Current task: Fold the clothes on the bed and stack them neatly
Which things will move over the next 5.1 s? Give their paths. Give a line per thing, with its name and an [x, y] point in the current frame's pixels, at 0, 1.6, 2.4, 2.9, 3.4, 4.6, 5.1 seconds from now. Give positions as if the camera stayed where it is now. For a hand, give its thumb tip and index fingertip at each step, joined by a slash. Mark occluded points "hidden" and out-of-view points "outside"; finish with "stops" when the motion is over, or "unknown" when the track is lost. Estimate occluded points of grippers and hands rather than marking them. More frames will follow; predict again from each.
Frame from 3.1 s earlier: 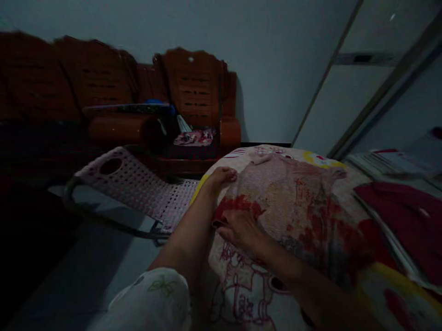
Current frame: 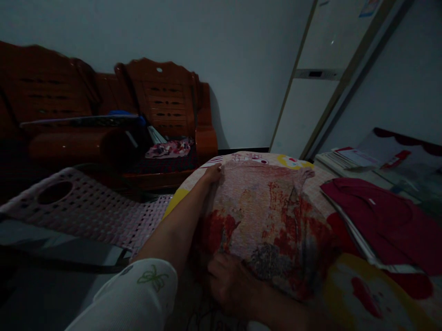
pink and red floral shirt: [261, 219] hidden [254, 218] [263, 215] [260, 217] [265, 213] [279, 220]

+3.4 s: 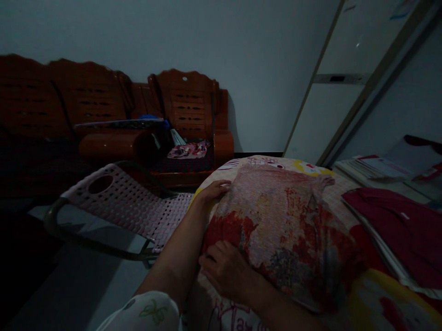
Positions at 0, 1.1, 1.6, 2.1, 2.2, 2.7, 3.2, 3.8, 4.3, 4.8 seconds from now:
pink and red floral shirt: [278, 221] [282, 217] [297, 226] stops
left hand: [231, 189]/[232, 184] [249, 171]/[252, 167] [273, 181]/[277, 173] [279, 187]/[288, 181] [277, 184]/[286, 179] [255, 202]/[247, 209] [249, 239]/[244, 237] [256, 216]/[245, 218] [262, 187]/[264, 182] [273, 172]/[276, 169]
right hand: [204, 270]/[203, 265] [247, 256]/[244, 247] [279, 280]/[284, 288] [283, 292]/[287, 300] [282, 291]/[286, 299] [277, 276]/[289, 293] [280, 281]/[288, 291] [272, 274]/[275, 279] [257, 286]/[250, 282] [251, 279]/[248, 283]

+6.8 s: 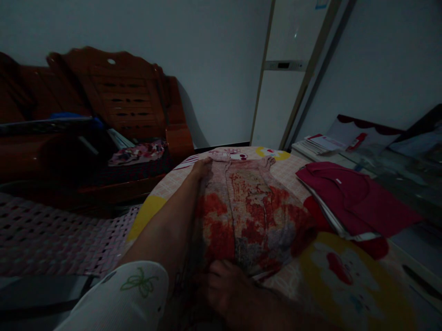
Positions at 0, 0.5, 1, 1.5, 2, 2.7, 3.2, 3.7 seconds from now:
left hand: [211, 169]/[214, 161] [207, 184]/[209, 174] [245, 185]/[246, 185] [249, 194]/[249, 188] [248, 194]/[249, 187] [249, 195]/[251, 190] [254, 200]/[257, 190] [254, 200]/[257, 190]
right hand: [203, 305]/[199, 301] [202, 297]/[201, 302] [203, 301]/[209, 301] [311, 214]/[308, 217] [314, 226]/[313, 227] [350, 242]/[346, 246] [331, 240]/[334, 245] [287, 176]/[283, 176]

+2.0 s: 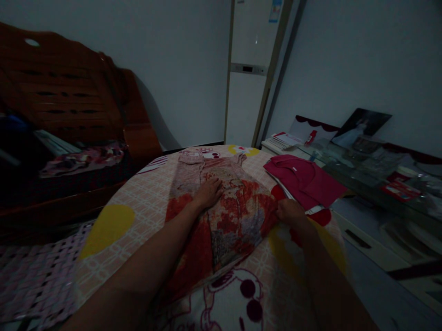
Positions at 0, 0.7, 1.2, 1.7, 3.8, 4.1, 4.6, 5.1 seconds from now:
left hand: [222, 190]/[223, 184] [223, 191]/[225, 186] [228, 195]/[230, 185] [227, 195]/[230, 185] [229, 196]/[234, 187] stops
right hand: [280, 210]/[279, 211] [305, 217]/[303, 220] [293, 218]/[295, 222] [256, 169]/[253, 170] [254, 163]/[254, 163] [246, 175]/[245, 169] [267, 191]/[266, 194] [282, 210]/[287, 213]

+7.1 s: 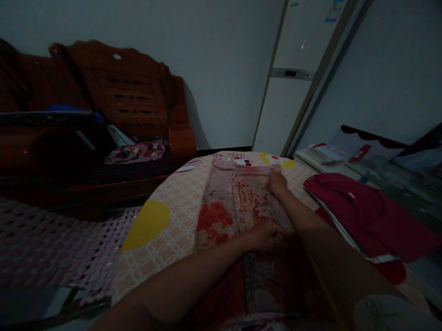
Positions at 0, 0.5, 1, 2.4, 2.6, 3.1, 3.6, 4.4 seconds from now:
left hand: [283, 247]/[292, 244] [286, 253]/[294, 250] [275, 259]/[282, 263] [269, 263]/[272, 267] [270, 263]/[271, 264] [269, 257]/[271, 257] [295, 306]/[300, 313] [284, 317]/[288, 324]

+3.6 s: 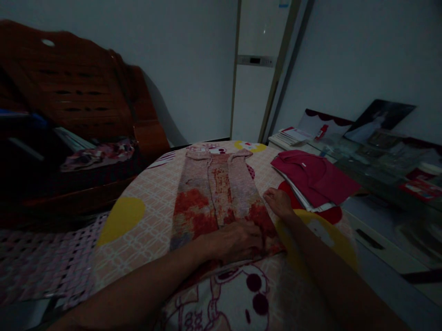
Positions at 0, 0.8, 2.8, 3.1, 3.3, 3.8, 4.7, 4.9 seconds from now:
left hand: [258, 252]/[262, 256] [250, 262]/[253, 266] unknown
right hand: [265, 195]/[264, 198] [259, 197]/[261, 200] [243, 209]/[238, 200] [243, 210]/[238, 200] [243, 209]/[238, 201] [243, 208]/[237, 200] [231, 233]/[223, 233] [220, 259]/[214, 261]

